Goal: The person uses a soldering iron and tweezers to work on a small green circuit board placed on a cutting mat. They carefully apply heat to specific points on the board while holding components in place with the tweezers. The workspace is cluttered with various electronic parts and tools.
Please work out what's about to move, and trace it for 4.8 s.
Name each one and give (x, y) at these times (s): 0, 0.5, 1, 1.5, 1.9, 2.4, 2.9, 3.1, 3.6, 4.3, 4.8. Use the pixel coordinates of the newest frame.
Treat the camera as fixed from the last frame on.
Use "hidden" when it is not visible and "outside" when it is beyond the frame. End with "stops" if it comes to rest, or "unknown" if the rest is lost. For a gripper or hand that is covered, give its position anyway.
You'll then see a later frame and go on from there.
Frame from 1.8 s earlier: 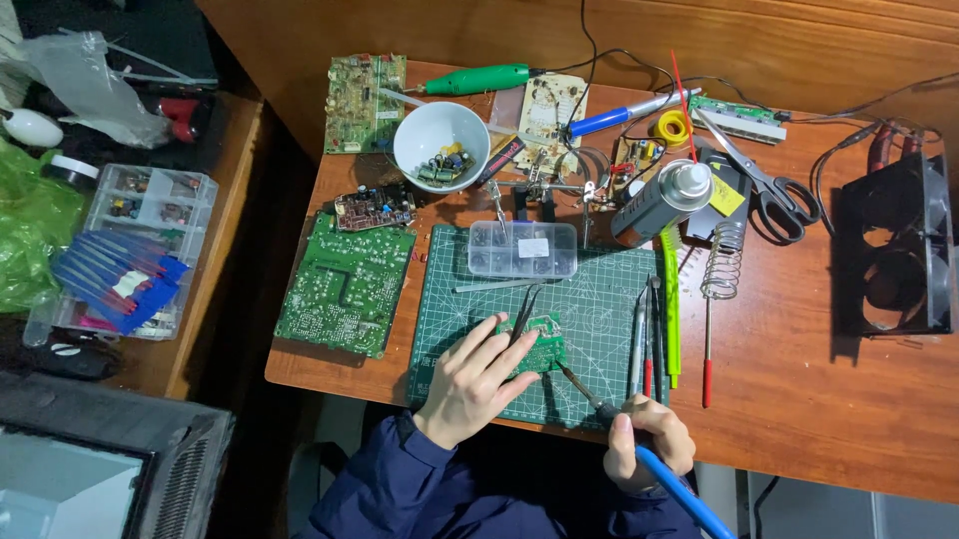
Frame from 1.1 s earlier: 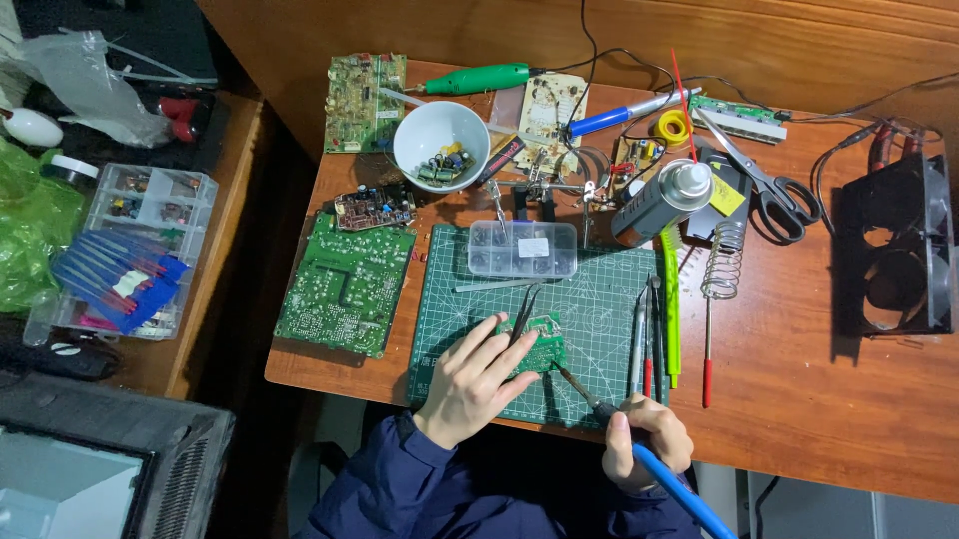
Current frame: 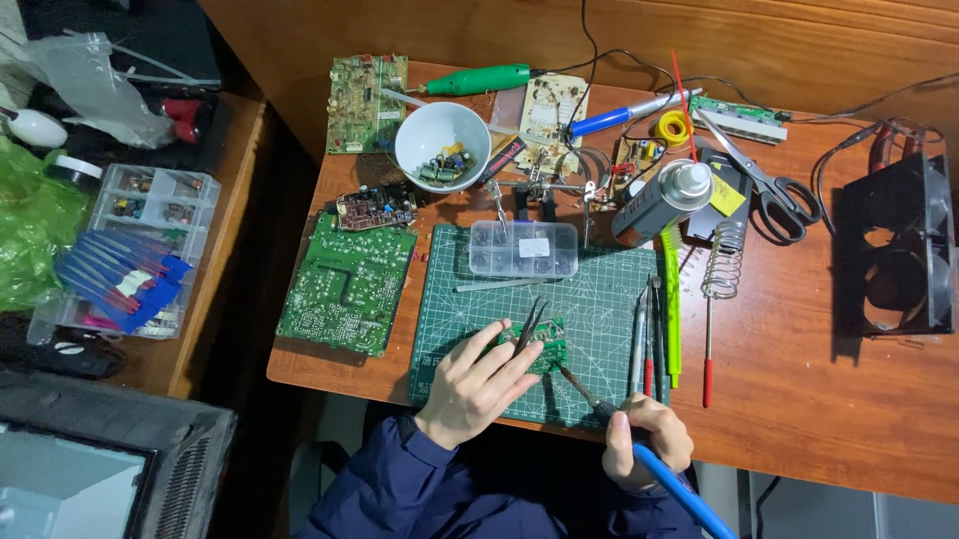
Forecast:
blue-handled soldering iron: (643, 452) (644, 454) (641, 451) (641, 451) (639, 452) (636, 450) (634, 452) (634, 452) (642, 452) (660, 441) (660, 441)

